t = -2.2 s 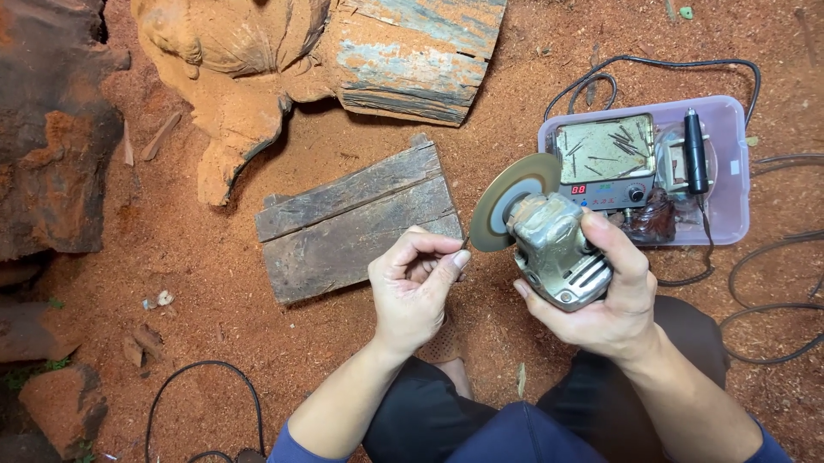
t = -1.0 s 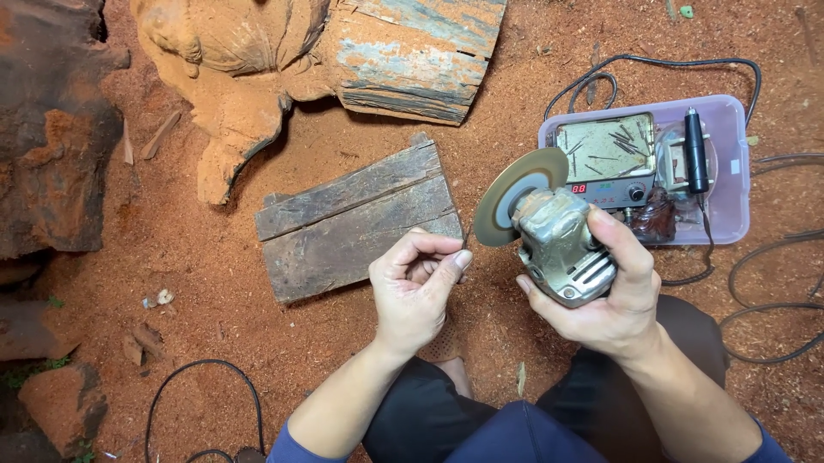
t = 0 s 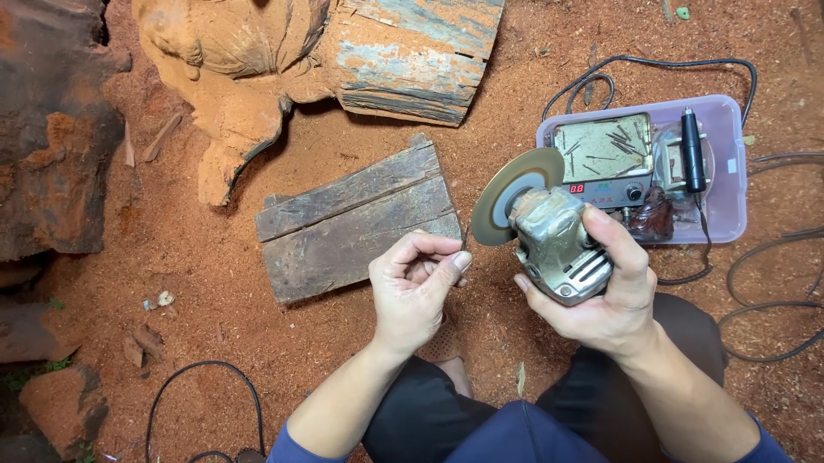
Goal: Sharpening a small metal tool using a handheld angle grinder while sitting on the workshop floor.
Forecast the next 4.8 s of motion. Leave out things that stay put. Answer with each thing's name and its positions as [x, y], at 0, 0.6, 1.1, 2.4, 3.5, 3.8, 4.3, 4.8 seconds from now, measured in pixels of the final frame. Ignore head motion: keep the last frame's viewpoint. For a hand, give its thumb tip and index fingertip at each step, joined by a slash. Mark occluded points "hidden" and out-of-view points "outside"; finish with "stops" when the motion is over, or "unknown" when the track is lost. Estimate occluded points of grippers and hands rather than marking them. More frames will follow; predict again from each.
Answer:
right hand: [528, 277]/[596, 219] [528, 277]/[596, 219] [538, 271]/[614, 210] [527, 276]/[592, 218] stops

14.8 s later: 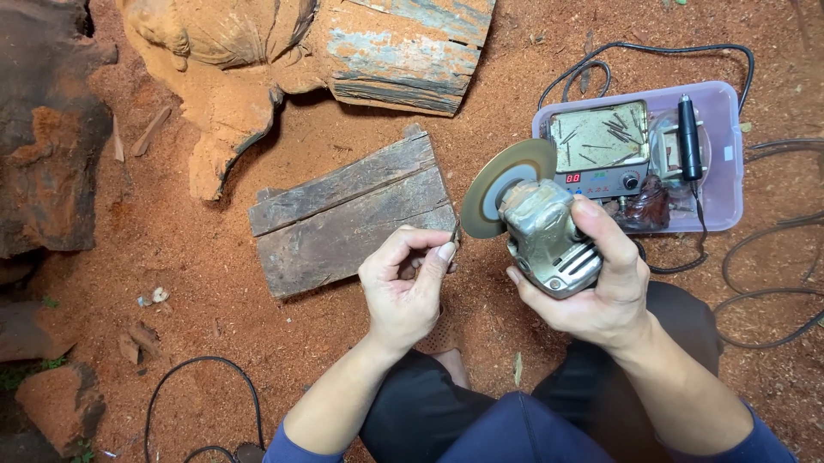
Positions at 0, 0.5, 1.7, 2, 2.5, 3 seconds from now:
angle grinder: [541, 226] [541, 229] [565, 218] [618, 192] [612, 205] [647, 214]
small metal carving bit: [453, 235] [453, 235] [456, 234] [453, 232] [457, 231] [472, 216]
left hand: [448, 249]/[449, 242] [450, 249]/[449, 241] [450, 251]/[452, 239] [448, 248]/[451, 237] [453, 248]/[454, 234] [469, 234]/[469, 225]
right hand: [523, 269]/[586, 211] [521, 272]/[586, 213] [538, 260]/[620, 201] [571, 241]/[687, 149] [567, 248]/[674, 164] [632, 282]/[665, 135]

